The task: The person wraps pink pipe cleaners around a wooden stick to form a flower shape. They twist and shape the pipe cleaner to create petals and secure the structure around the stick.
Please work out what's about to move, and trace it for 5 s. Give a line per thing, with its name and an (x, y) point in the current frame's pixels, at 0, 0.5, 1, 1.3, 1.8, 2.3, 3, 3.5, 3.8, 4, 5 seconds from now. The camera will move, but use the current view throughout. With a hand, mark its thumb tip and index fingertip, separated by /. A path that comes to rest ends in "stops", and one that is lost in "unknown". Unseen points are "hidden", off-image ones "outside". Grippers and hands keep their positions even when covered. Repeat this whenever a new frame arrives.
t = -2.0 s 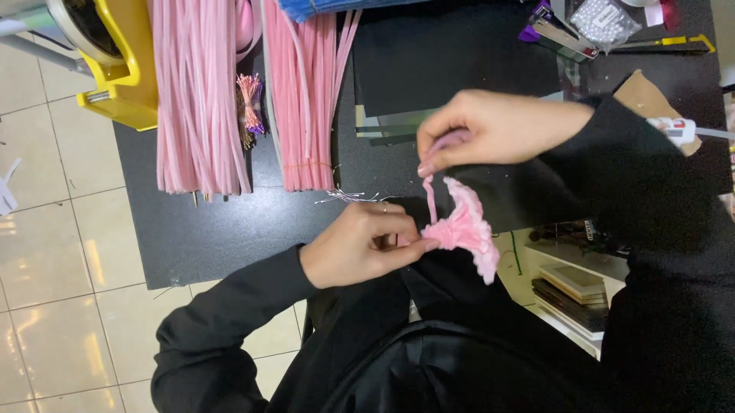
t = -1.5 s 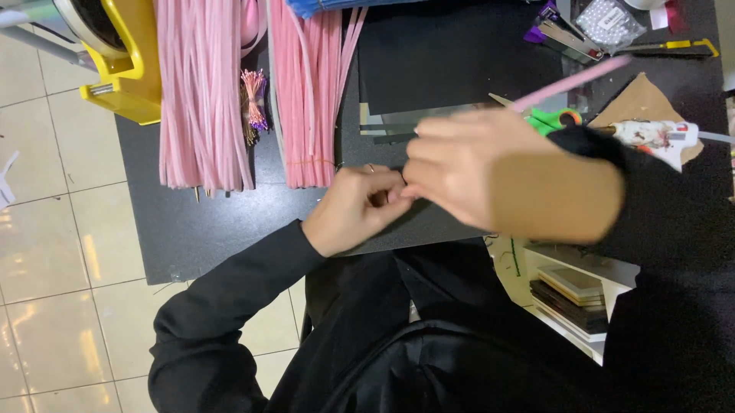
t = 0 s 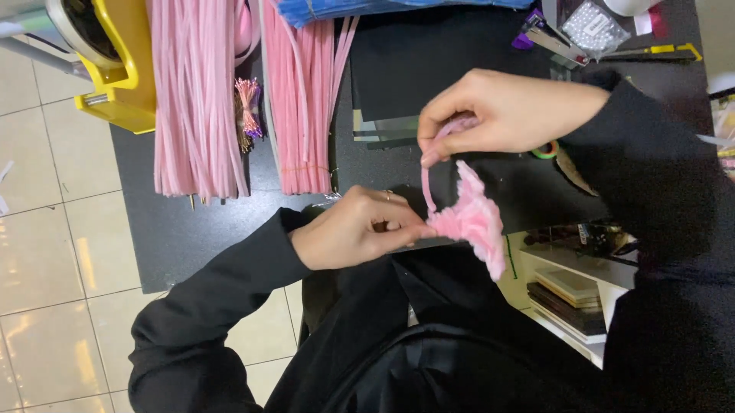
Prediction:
pink pipe cleaner flower on wooden stick: (463, 223) (429, 152) (430, 152) (419, 137) (445, 201) (460, 211) (425, 150) (426, 147) (423, 141) (421, 140) (462, 193)
single pink pipe cleaner: (426, 172) (423, 180) (574, 182) (421, 194) (420, 189) (420, 184) (530, 142) (420, 183) (413, 180) (410, 177) (429, 177)
left hand: (425, 241)/(432, 237) (402, 175)/(396, 198) (406, 183)/(402, 200) (395, 164)/(388, 188) (408, 217)/(410, 226) (419, 233)/(428, 222) (407, 185)/(390, 211) (396, 169)/(399, 178) (389, 167)/(392, 180) (386, 163)/(394, 177) (429, 203)/(430, 216)
right hand: (424, 163)/(432, 166) (441, 187)/(449, 210) (429, 162)/(433, 177) (420, 195)/(436, 210) (432, 193)/(443, 205) (420, 172)/(423, 178) (422, 171)/(436, 183) (428, 187)/(433, 210) (421, 188)/(421, 203) (421, 181)/(417, 185) (421, 176)/(440, 176)

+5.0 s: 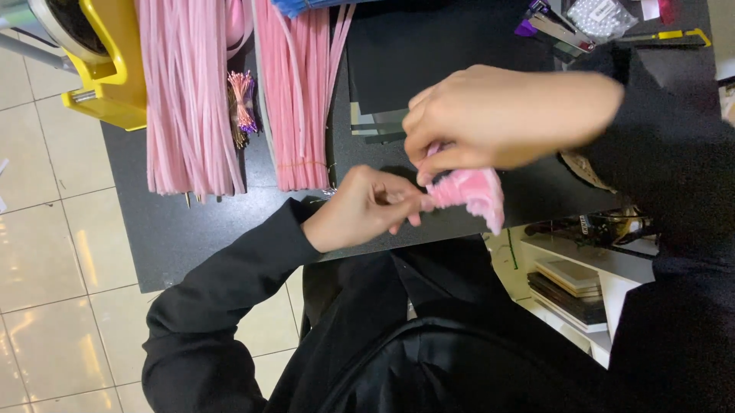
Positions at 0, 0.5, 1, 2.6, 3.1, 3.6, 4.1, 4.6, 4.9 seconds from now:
pink pipe cleaner flower on wooden stick: (465, 192) (429, 141) (433, 155) (446, 198) (469, 209) (423, 146) (446, 178) (433, 154) (437, 146)
single pink pipe cleaner: (431, 174) (419, 178) (421, 192) hidden (423, 194) (413, 207) (430, 212) (445, 216) (436, 213)
left hand: (430, 202)/(432, 215) (396, 171)/(409, 183) (401, 179)/(409, 195) (411, 223)/(416, 240) (431, 216)/(435, 232) (399, 187)/(406, 203) (418, 210)/(425, 231) (402, 189)/(413, 199) (386, 184)/(395, 185)
right hand: (422, 174)/(442, 174) (428, 184)/(431, 192) (424, 193)/(422, 190) (459, 128)/(408, 119) (414, 194)/(436, 190) (426, 229)/(430, 220) (440, 199)/(451, 179) (415, 180)/(393, 159) (409, 185)/(400, 176)

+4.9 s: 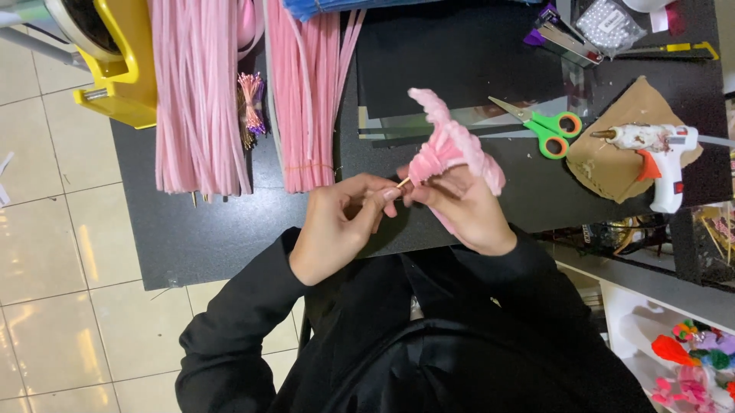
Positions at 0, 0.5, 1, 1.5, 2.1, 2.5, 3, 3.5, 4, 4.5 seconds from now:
pink pipe cleaner flower on wooden stick: (444, 153) (487, 275) (461, 164) (472, 179) (457, 239) (456, 136) (471, 291) (450, 151) (460, 158) (467, 257)
single pink pipe cleaner: (442, 219) (449, 232) (428, 198) (435, 214) (422, 197) (413, 186) (417, 234) (408, 189) (417, 180) (414, 225)
left hand: (393, 189)/(402, 191) (401, 239)/(421, 259) (392, 185)/(408, 195) (392, 187)/(410, 209) (379, 212)/(399, 229) (377, 158)/(392, 175) (386, 237)/(399, 268) (367, 170)/(386, 191) (390, 180)/(396, 205) (379, 224)/(391, 257)
right hand: (415, 191)/(406, 182) (454, 217)/(459, 218) (421, 218)/(444, 213) (451, 220)/(452, 167) (446, 198)/(432, 203) (421, 216)/(425, 207) (424, 215)/(430, 217) (417, 209)/(415, 196) (430, 174)/(434, 166) (415, 208)/(416, 216)

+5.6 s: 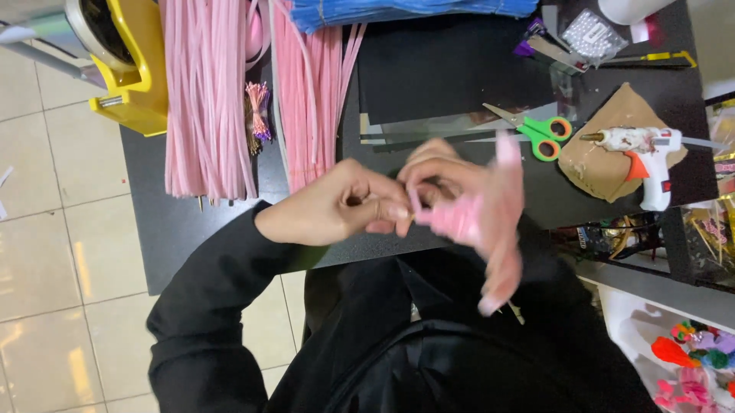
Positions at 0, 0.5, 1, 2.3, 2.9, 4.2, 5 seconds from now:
pink pipe cleaner flower on wooden stick: (475, 220) (470, 228) (459, 128) (475, 214) (471, 216) (462, 100) (453, 120)
single pink pipe cleaner: (415, 201) (418, 212) (404, 160) (427, 212) (414, 197) hidden hidden
left hand: (415, 211)/(418, 232) (399, 206)/(409, 230) (390, 158)/(396, 176) (397, 203)/(413, 228) (387, 208)/(399, 205) (381, 169)/(388, 167) (365, 173)/(382, 171)
right hand: (411, 188)/(415, 192) (415, 203)/(424, 204) (414, 177)/(420, 176) (447, 173)/(439, 174) (417, 210)/(420, 209) (424, 146)/(406, 149) (408, 166)/(397, 164)

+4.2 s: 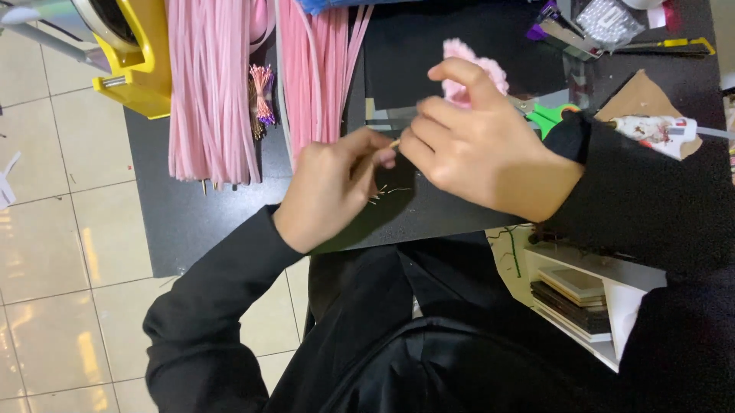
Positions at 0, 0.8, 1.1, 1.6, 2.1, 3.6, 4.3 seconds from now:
pink pipe cleaner flower on wooden stick: (469, 86) (459, 107) (480, 152) (483, 266) (474, 254) (432, 87) (459, 133)
left hand: (385, 156)/(392, 154) (368, 161)/(386, 159) (393, 186)/(402, 197) (390, 225)/(393, 236) (374, 216)/(384, 224) (383, 159)/(385, 152) (405, 193)/(406, 191)
right hand: (428, 133)/(411, 136) (413, 155)/(401, 152) (453, 155)/(413, 164) (430, 239)/(416, 239) (430, 246)/(435, 240) (402, 151)/(404, 142) (408, 178)/(404, 178)

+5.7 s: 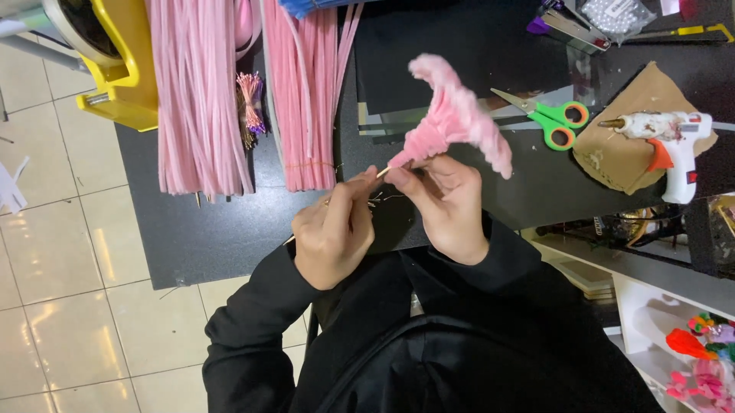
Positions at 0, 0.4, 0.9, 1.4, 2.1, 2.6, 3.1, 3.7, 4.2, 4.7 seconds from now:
pink pipe cleaner flower on wooden stick: (447, 124) (457, 130) (433, 122) (439, 138) (462, 160) (445, 148) (462, 175) (420, 128) (415, 113) (418, 105)
left hand: (359, 183)/(373, 186) (367, 186)/(381, 183) (377, 191)/(380, 184) (386, 209)/(392, 211) (407, 235)/(413, 245) (400, 227)/(409, 233) (413, 248)/(421, 253) (405, 205)/(402, 199) (404, 198)/(407, 195) (395, 188)/(387, 155)
right hand: (392, 171)/(390, 171) (393, 173)/(387, 174) (396, 181)/(383, 169) (397, 191)/(387, 190) (406, 217)/(405, 207) (415, 214)/(426, 191) (411, 192)/(406, 156) (415, 184)/(410, 169) (404, 174)/(404, 165) (399, 169)/(402, 164)

